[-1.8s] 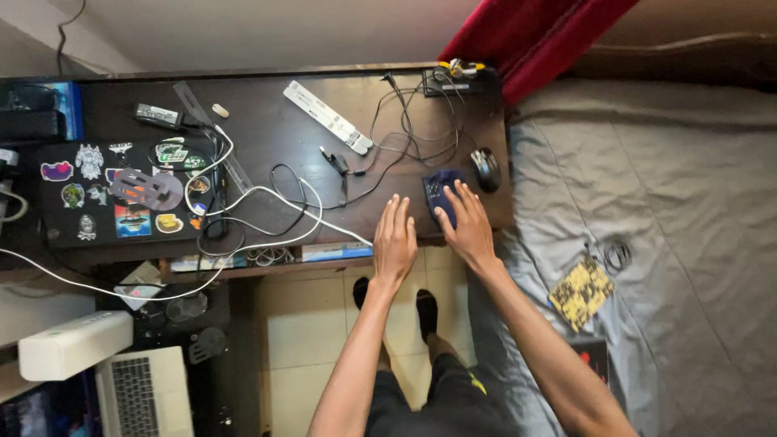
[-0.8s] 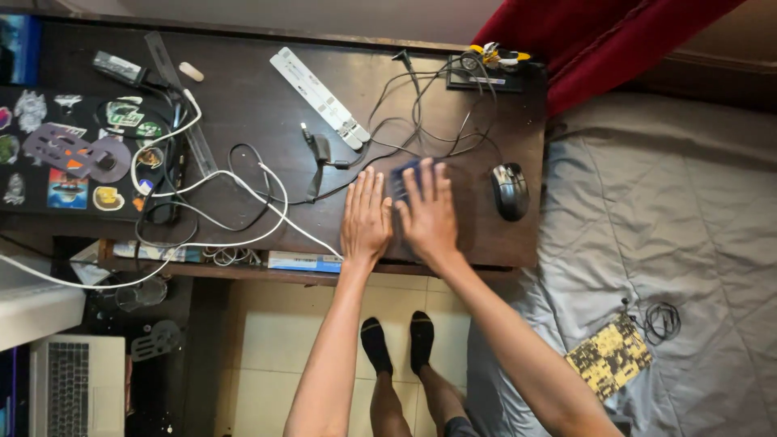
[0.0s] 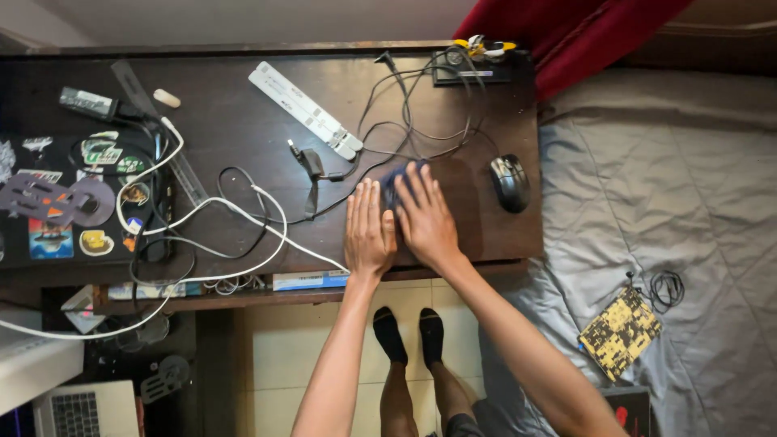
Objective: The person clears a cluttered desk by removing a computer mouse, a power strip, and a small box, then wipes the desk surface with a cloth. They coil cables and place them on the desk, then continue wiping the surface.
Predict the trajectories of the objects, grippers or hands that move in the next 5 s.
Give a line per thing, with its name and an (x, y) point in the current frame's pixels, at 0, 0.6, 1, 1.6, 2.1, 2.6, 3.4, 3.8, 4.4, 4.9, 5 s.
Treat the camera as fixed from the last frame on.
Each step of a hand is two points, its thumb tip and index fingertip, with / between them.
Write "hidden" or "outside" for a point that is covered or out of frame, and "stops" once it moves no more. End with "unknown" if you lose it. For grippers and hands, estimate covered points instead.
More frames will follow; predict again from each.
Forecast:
dark blue cloth: (404, 192) (497, 219) (511, 214) (470, 139) (507, 133) (487, 133) (535, 150) (571, 162) stops
black wired computer mouse: (510, 183) (510, 183) (521, 166) (455, 92) (457, 140) (458, 136) (478, 136) (632, 86) hidden (628, 158) (621, 160)
left hand: (390, 211)/(377, 183) (488, 202)/(515, 164) (498, 175)/(523, 147) (450, 123)/(445, 69) (456, 169)/(446, 121) (454, 166)/(444, 121) (408, 163)/(407, 115) (481, 156)/(478, 81) unknown
right hand: (398, 208)/(397, 177) (485, 237)/(487, 213) (502, 227)/(508, 199) (458, 152)/(467, 119) (490, 144)/(504, 112) (466, 159)/(486, 116) (478, 171)/(484, 106) (599, 167)/(683, 25) outside (656, 262)/(744, 84) (647, 262)/(746, 76)

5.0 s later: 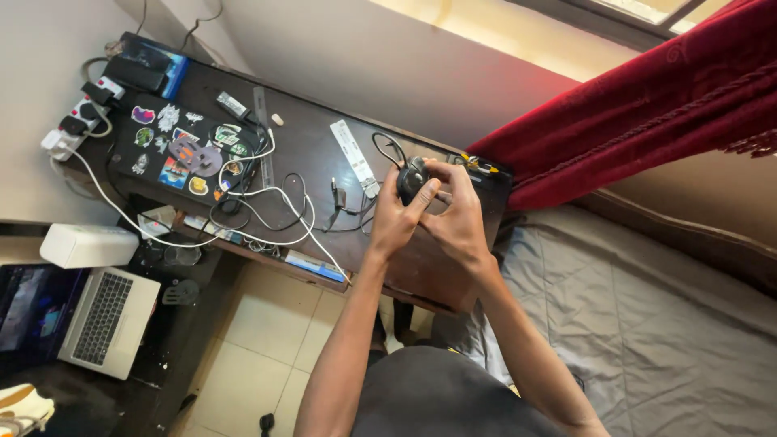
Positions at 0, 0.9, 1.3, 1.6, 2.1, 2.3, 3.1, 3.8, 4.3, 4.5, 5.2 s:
black wired computer mouse: (414, 181) (289, 156) (374, 181) (388, 168) (404, 124) (358, 100) (347, 162) (357, 173) (355, 191) (324, 193) (326, 212)
left hand: (443, 185)/(429, 163) (339, 159)/(293, 139) (412, 188)/(384, 168) (419, 175)/(408, 157) (442, 145)/(434, 104) (402, 118)/(385, 77) (395, 173)/(350, 137) (405, 182)/(386, 157) (392, 198)/(387, 184) (360, 183)/(343, 173) (356, 209)/(340, 193)
right hand: (408, 206)/(427, 163) (431, 178)/(423, 171) (405, 148)/(400, 129) (430, 118)/(409, 73) (487, 120)/(427, 98) (409, 213)/(391, 188) (474, 82)/(450, 112) (369, 121)/(342, 124) (341, 148)/(326, 149) (377, 128)/(379, 114) (411, 154)/(422, 169)

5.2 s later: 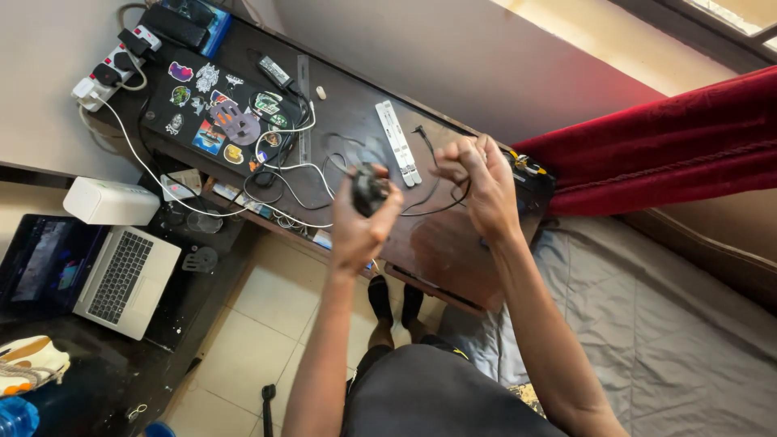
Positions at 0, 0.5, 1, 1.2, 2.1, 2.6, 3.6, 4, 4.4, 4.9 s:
black wired computer mouse: (368, 191) (409, 193) (397, 196) (383, 197) (327, 217) (368, 211) (351, 241) (336, 247) (302, 257) (288, 241)
left hand: (401, 193)/(386, 173) (438, 213)/(425, 184) (431, 207)/(419, 187) (417, 195)/(406, 182) (351, 201)/(340, 185) (400, 215)/(385, 189) (364, 228)/(360, 216) (344, 237)/(340, 225) (317, 249)/(301, 233) (292, 241)/(278, 223)
right hand: (466, 143)/(475, 159) (418, 131)/(434, 154) (406, 156)/(421, 167) (443, 147)/(431, 117) (385, 196)/(382, 149) (377, 198)/(371, 170) (413, 193)/(406, 210) (342, 205)/(329, 204) (284, 297)/(271, 221) (284, 271)/(274, 225)

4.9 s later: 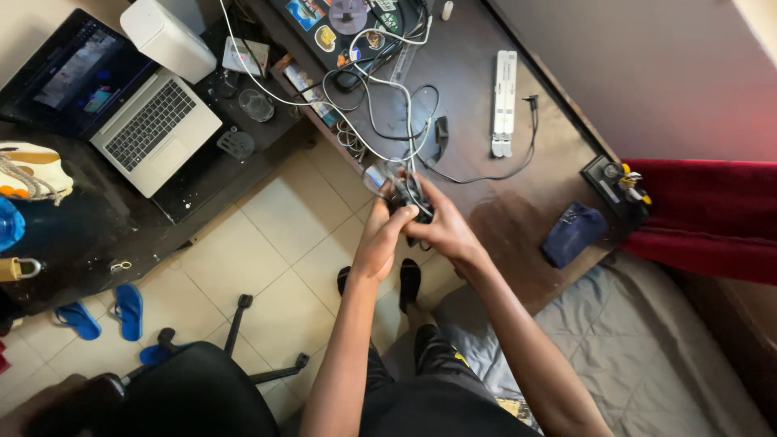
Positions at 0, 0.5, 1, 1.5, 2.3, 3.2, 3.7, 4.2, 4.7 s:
black wired computer mouse: (412, 202) (407, 174) (398, 168) (392, 174) (340, 154) (341, 156) (336, 146) (341, 147) (350, 156)
left hand: (421, 206)/(405, 175) (372, 163)/(341, 165) (374, 158)/(349, 148) (356, 172)/(332, 160) (347, 168)/(328, 131) (337, 157)/(337, 138) (330, 160)/(321, 139) (335, 168)/(307, 144) (353, 139)/(342, 107)
right hand: (396, 232)/(400, 175) (385, 191)/(406, 149) (385, 187)/(401, 147) (381, 189)/(399, 150) (351, 173)/(346, 132) (347, 174)/(341, 151) (334, 157)/(337, 134) (332, 157)/(338, 132) (341, 168)/(348, 151)

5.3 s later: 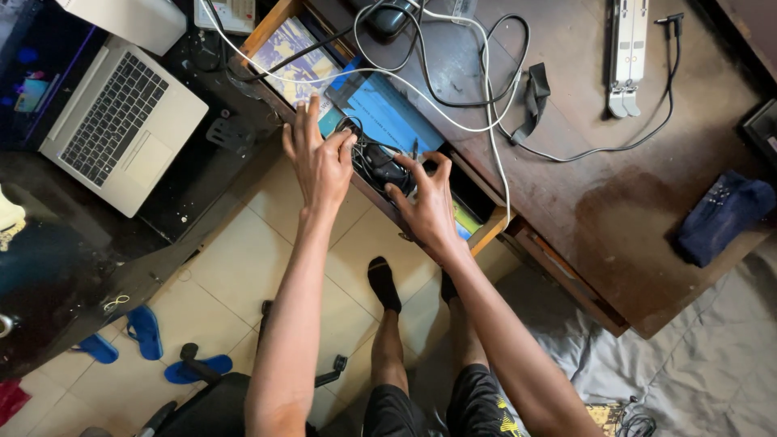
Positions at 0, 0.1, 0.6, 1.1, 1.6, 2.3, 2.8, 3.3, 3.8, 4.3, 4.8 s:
black wired computer mouse: (388, 170) (387, 169) (373, 164) (380, 161) (407, 147) hidden hidden hidden hidden hidden hidden
wooden desk drawer: (373, 129) (373, 129) (367, 126) (373, 126) (385, 123) (389, 119) (387, 117) (388, 124) (459, 165) (459, 165) hidden
white folded laptop stand: (629, 44) (629, 44) (629, 44) (629, 44) (629, 44) (629, 44) (629, 44) (629, 44) (629, 44) (629, 44) (663, 22)
left hand: (355, 136)/(349, 136) (359, 139)/(347, 136) (325, 141)/(271, 120) (330, 138)/(280, 118) (350, 112)/(300, 95) (365, 97)/(315, 82) (362, 96)/(315, 81) (365, 100)/(321, 86) (471, 203)/(472, 199) (693, 204)/(700, 188) (676, 79)/(643, 58)
right hand: (389, 190)/(399, 155) (389, 187)/(395, 155) (374, 220)/(385, 159) (385, 210)/(396, 155) (403, 196)/(427, 151) (418, 184)/(441, 149) (427, 183)/(429, 161) (424, 184)/(431, 167) (501, 225)/(500, 214) (667, 215)/(673, 199) (698, 78)/(704, 55)

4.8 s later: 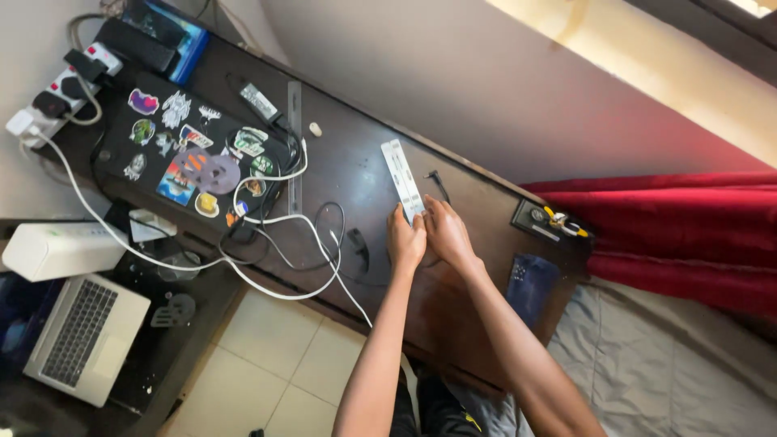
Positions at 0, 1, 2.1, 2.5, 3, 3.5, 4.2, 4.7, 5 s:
white folded laptop stand: (404, 185) (390, 240) outside outside outside outside outside outside outside
left hand: (419, 217)/(403, 206) (395, 262)/(383, 246) outside outside outside outside outside outside outside
right hand: (425, 216)/(426, 200) (395, 266)/(397, 240) outside outside outside outside outside outside outside

